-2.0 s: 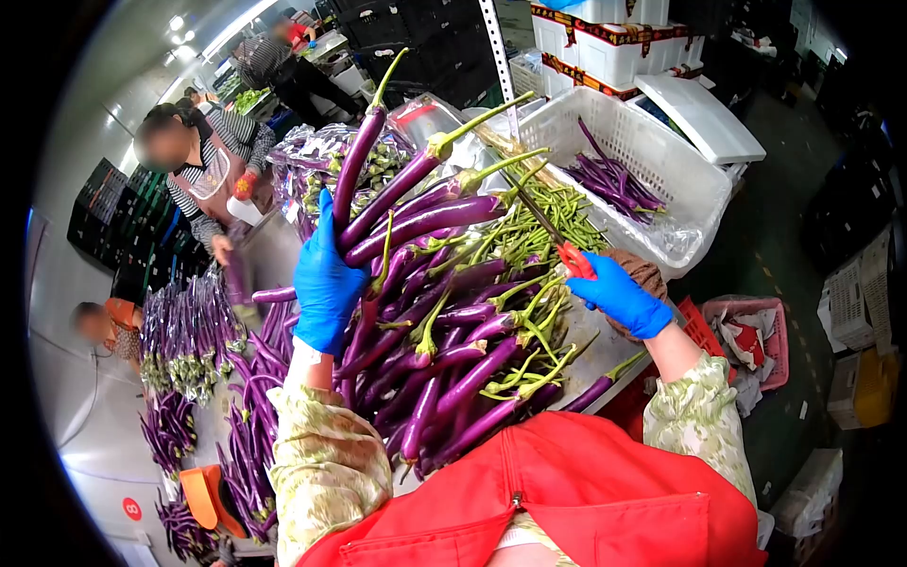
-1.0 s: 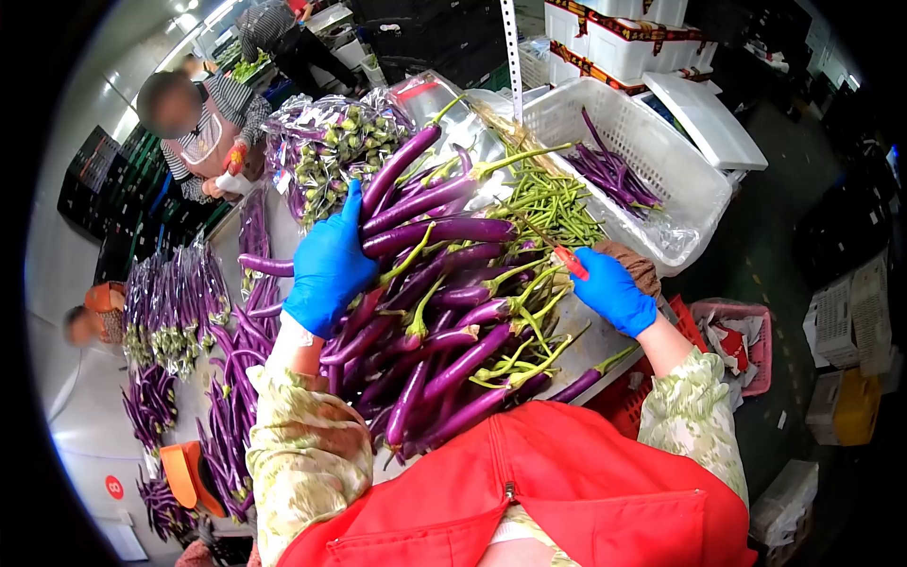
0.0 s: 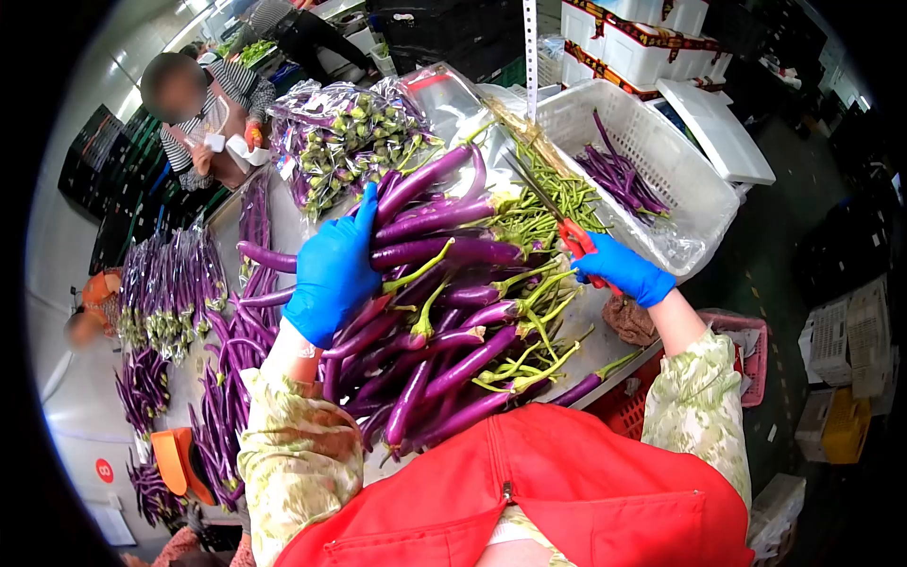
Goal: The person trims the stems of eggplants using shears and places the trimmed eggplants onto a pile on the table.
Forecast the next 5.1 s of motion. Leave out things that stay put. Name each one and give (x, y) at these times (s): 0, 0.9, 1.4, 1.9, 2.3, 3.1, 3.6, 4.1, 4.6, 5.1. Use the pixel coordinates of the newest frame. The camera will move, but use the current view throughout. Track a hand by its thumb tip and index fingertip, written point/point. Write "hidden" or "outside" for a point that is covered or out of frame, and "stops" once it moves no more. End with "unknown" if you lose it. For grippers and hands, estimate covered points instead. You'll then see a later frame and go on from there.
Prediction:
red-handled shears: (561, 221) (620, 201) (600, 252) (645, 282) (632, 286) (588, 288) (546, 238) (559, 244) (557, 247) (595, 227)
bunch of purple eggplants: (400, 230) (179, 260) (213, 414) hidden hidden hidden hidden hidden hidden hidden
bunch of purple eggplants: hidden hidden hidden (345, 310) (356, 343) (350, 297) (396, 261) (415, 274) (419, 292) (185, 279)
left hand: (373, 263)/(371, 184) (193, 279)/(134, 274) (191, 400)/(197, 386) (313, 331)/(313, 304) (364, 364)/(360, 327) (364, 319)/(356, 282) (408, 292)/(406, 256) (429, 297)/(426, 266) (428, 320)/(429, 288) (212, 306)/(202, 286)
right hand: (572, 267)/(559, 229) (616, 230)/(606, 225) (593, 278)/(591, 264) (627, 310)/(622, 297) (614, 317)/(608, 303) (584, 318)/(586, 285) (551, 277)/(556, 237) (566, 281)/(569, 256) (564, 283)/(565, 252) (585, 258)/(588, 223)

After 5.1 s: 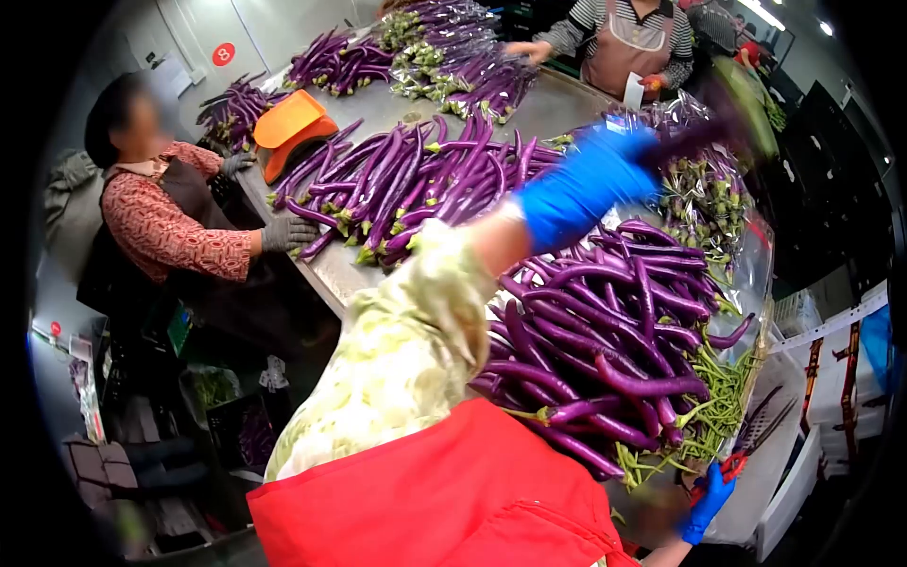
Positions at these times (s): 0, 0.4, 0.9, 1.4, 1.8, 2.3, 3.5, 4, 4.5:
red-handled shears: (738, 456) (737, 460) (714, 475) (696, 466) (692, 471) (697, 465) (727, 466) (725, 461) (716, 458)
bunch of purple eggplants: (666, 146) (410, 156) hidden hidden hidden hidden hidden hidden hidden
bunch of purple eggplants: (657, 251) (657, 251) (674, 258) (675, 258) (690, 272) (687, 277) (731, 325) (721, 338) (689, 340)
left hand: (657, 191)/(660, 166) (384, 160)/(397, 158) (660, 277)/(679, 241) (668, 279)/(691, 249) (683, 273)/(704, 268) (681, 286)/(695, 270) (725, 373)/(752, 335) (709, 387)/(742, 347) (676, 370)/(712, 337)
right hand: (717, 463)/(737, 449) (707, 466)/(729, 455) (690, 474)/(700, 468) (674, 465)/(684, 460) (673, 466)/(679, 463) (677, 465)/(686, 460) (709, 482)/(725, 470) (701, 482)/(718, 466) (697, 483)/(702, 480)

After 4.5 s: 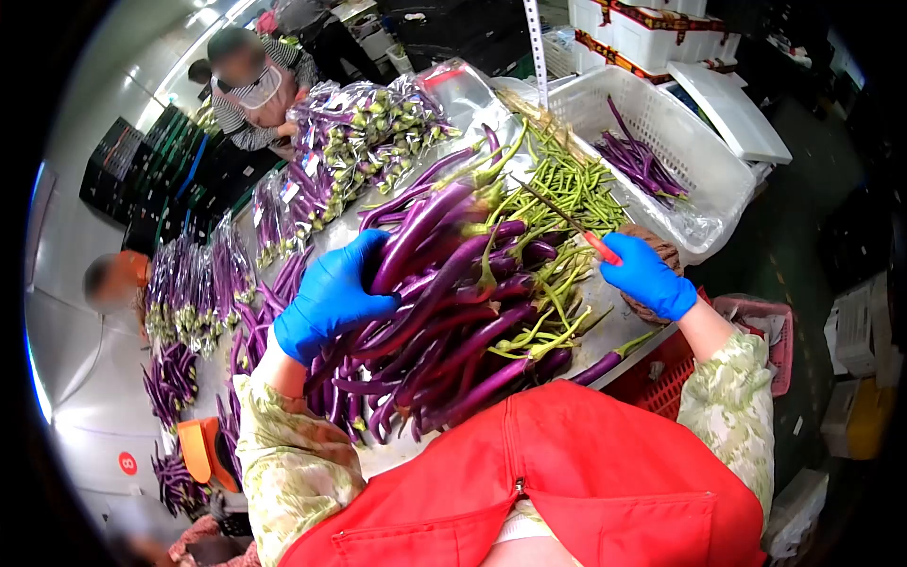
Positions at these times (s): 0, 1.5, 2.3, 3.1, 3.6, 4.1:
red-handled shears: (584, 234) (553, 266) (569, 222) (647, 207) (627, 222) (584, 216)
bunch of purple eggplants: (404, 255) (370, 278) (240, 401) hidden hidden hidden
bunch of purple eggplants: hidden (413, 196) (413, 196) (427, 183) (418, 205) (361, 176)
left hand: (395, 299)/(390, 241) (392, 275)/(392, 265) (235, 401)/(240, 397) (423, 194)/(422, 174) (414, 221)/(418, 206) (363, 193)/(355, 168)
right hand: (602, 268)/(606, 257) (570, 309)/(575, 313) (572, 246)/(561, 246) (631, 237)/(624, 229) (613, 248)/(604, 246) (574, 248)/(579, 223)

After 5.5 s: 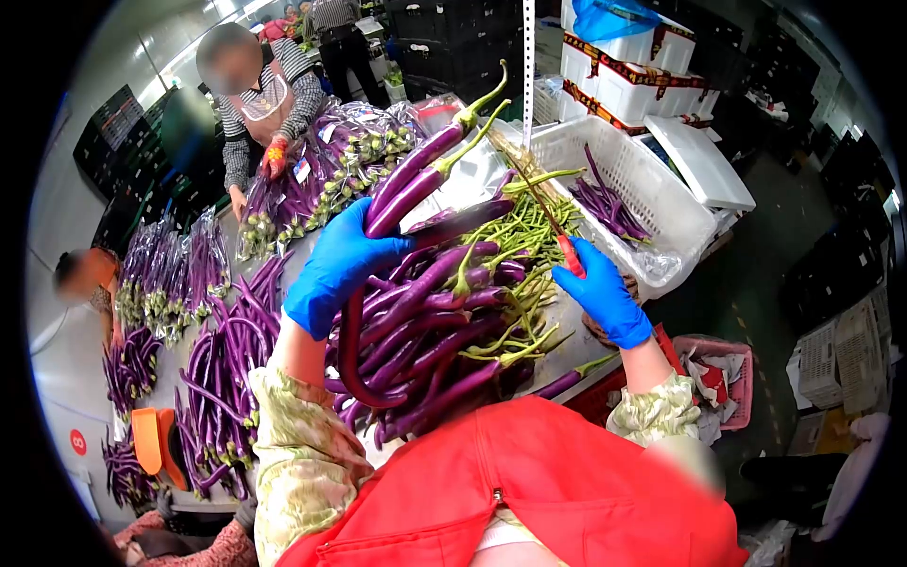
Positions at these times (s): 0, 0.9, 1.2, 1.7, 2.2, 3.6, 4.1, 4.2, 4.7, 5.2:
red-handled shears: (563, 241) (539, 259) (543, 261) (553, 250) (599, 237) (595, 280) (582, 288) (576, 288) (578, 263) (559, 250)
bunch of purple eggplants: (397, 220) (414, 236) (412, 234) (408, 265) (134, 345) hidden hidden hidden hidden hidden
bunch of purple eggplants: hidden hidden hidden hidden hidden (412, 303) (418, 325) (413, 322) (382, 273) (346, 221)
left hand: (410, 244)/(396, 217) (423, 258)/(396, 230) (425, 256)/(397, 231) (417, 293)/(398, 256) (111, 326)/(117, 328) (393, 318)/(395, 276) (405, 368)/(417, 306) (403, 361)/(411, 309) (356, 317)/(375, 254) (323, 251)/(337, 212)
right hand: (556, 270)/(562, 242) (545, 295)/(547, 286) (550, 295)/(555, 292) (554, 284)/(545, 263) (588, 263)/(578, 258) (577, 302)/(577, 293) (564, 313)/(564, 301) (561, 313)/(560, 301) (572, 297)/(568, 271) (552, 289)/(541, 263)

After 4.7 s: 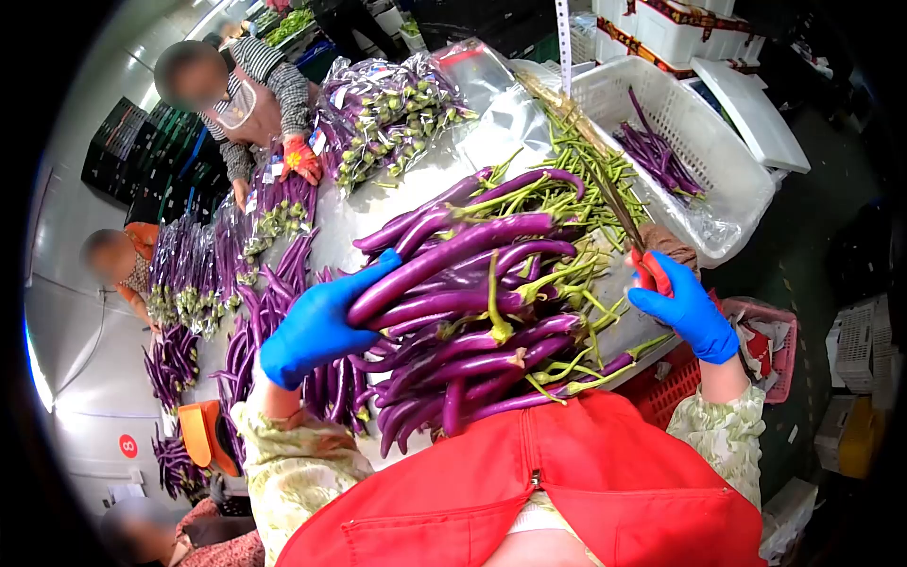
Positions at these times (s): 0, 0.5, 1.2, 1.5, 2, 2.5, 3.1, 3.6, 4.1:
red-handled shears: (641, 252) (620, 240) (594, 230) (600, 232) (586, 227) (586, 197) (559, 165) (559, 179) (588, 172)
bunch of purple eggplants: (404, 281) (354, 221) (390, 201) (384, 202) (389, 212) (344, 210) (365, 211) (371, 240) (383, 251)
left hand: (378, 336)/(394, 257) (331, 262)/(341, 210) (377, 273)/(374, 214) (372, 272)/(365, 213) (382, 280)/(371, 223) (342, 268)/(349, 235) (352, 280)/(365, 249) (368, 311)/(365, 265) (361, 307)/(361, 244)
right hand: (632, 296)/(627, 260) (611, 293)/(597, 253) (599, 271)/(599, 255) (607, 273)/(607, 260) (591, 268)/(591, 262) (604, 218)/(603, 197) (579, 186)/(580, 169) (574, 231)/(557, 225) (587, 214)/(572, 181)

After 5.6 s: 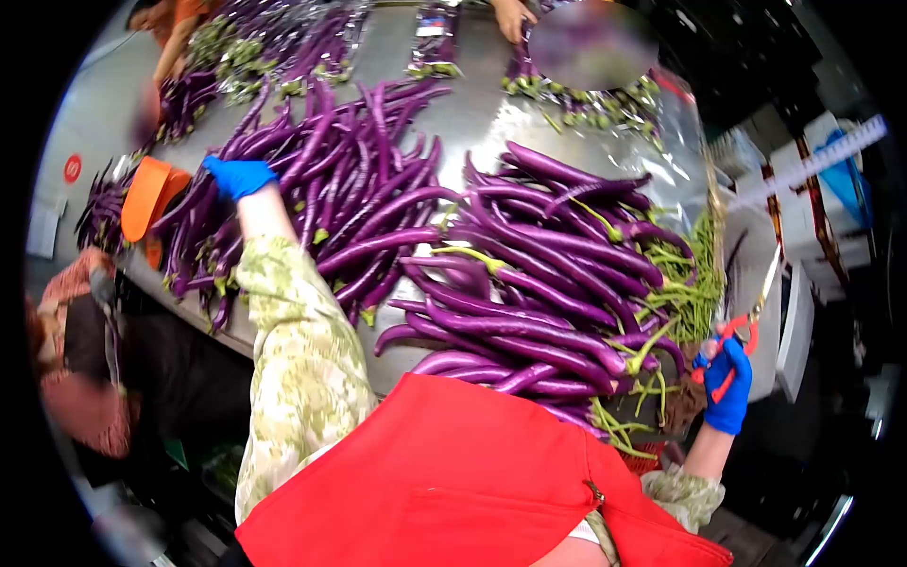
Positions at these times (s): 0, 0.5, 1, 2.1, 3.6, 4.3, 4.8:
red-handled shears: (748, 320) (749, 353) (725, 360) (726, 287) (718, 296) (720, 288) (721, 303)
pair of purple eggplants: (581, 181) (581, 181) (603, 175) (634, 185) (613, 232) (627, 244) (349, 72)
left hand: (207, 151)/(228, 130) (487, 89)/(476, 65) (610, 196)/(609, 186) (686, 225)/(677, 210) (662, 283)/(651, 244) (661, 306)/(660, 273) (381, 76)/(373, 54)
right hand: (732, 342)/(718, 324) (727, 366)/(721, 354) (705, 370)/(701, 358) (715, 312)/(727, 297) (711, 338)/(696, 315) (711, 327)/(698, 312) (704, 315)/(697, 299)

